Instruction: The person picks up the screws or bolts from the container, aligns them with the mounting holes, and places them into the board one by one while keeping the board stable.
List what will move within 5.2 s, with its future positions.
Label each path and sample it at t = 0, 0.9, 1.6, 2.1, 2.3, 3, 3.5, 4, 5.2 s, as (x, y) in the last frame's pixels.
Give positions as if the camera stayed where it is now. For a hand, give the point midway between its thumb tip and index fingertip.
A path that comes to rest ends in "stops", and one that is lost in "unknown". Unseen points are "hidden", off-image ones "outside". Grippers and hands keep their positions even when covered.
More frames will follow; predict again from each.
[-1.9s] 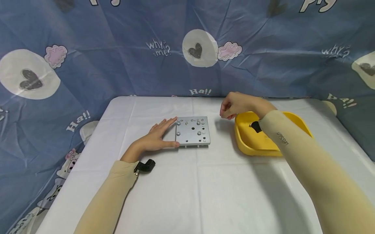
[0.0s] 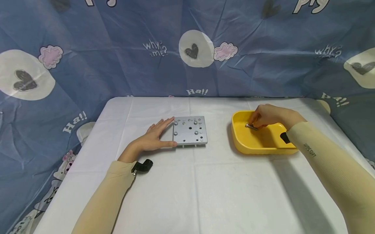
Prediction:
right hand: (249, 126) (255, 128) (264, 130) (264, 130) (264, 131) (264, 131) (264, 131) (264, 131) (258, 128)

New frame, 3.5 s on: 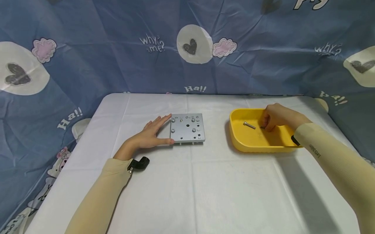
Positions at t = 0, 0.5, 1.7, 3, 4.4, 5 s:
small dark screw: (262, 128) (262, 128) (258, 126) (247, 113) (226, 111) (216, 115)
right hand: (262, 129) (262, 129) (256, 126) (243, 111) (223, 110) (212, 113)

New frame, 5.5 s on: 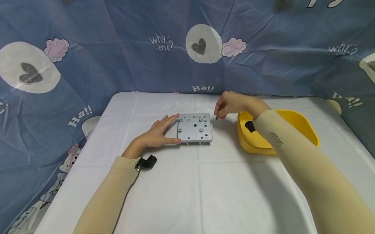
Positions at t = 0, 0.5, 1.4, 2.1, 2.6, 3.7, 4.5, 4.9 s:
small dark screw: (217, 118) (211, 121) (206, 124) stops
right hand: (214, 116) (209, 119) (205, 121) (203, 123) (204, 123) (225, 116) (250, 120) (251, 128)

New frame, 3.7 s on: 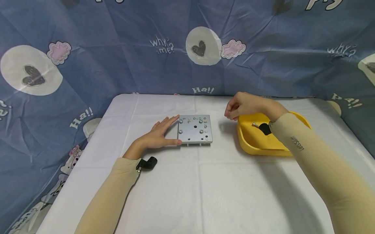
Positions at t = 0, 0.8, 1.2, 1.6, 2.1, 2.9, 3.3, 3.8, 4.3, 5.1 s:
long silver bolt: (256, 125) (256, 125) (256, 125) hidden hidden (259, 131) stops
right hand: (225, 117) (250, 121) (251, 129) (251, 130) (252, 132) (257, 131) (263, 132) stops

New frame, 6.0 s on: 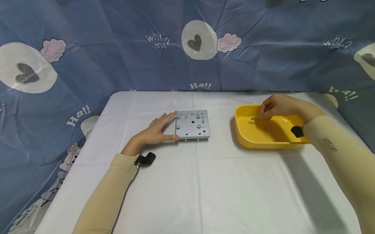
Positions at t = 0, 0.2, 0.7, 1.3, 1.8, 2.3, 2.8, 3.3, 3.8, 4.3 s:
long silver bolt: (256, 117) (256, 114) (250, 106) (233, 104) (220, 104) (207, 108) (199, 114) (194, 117) stops
right hand: (257, 118) (255, 112) (246, 102) (228, 99) (216, 99) (203, 102) (196, 107) (191, 111) stops

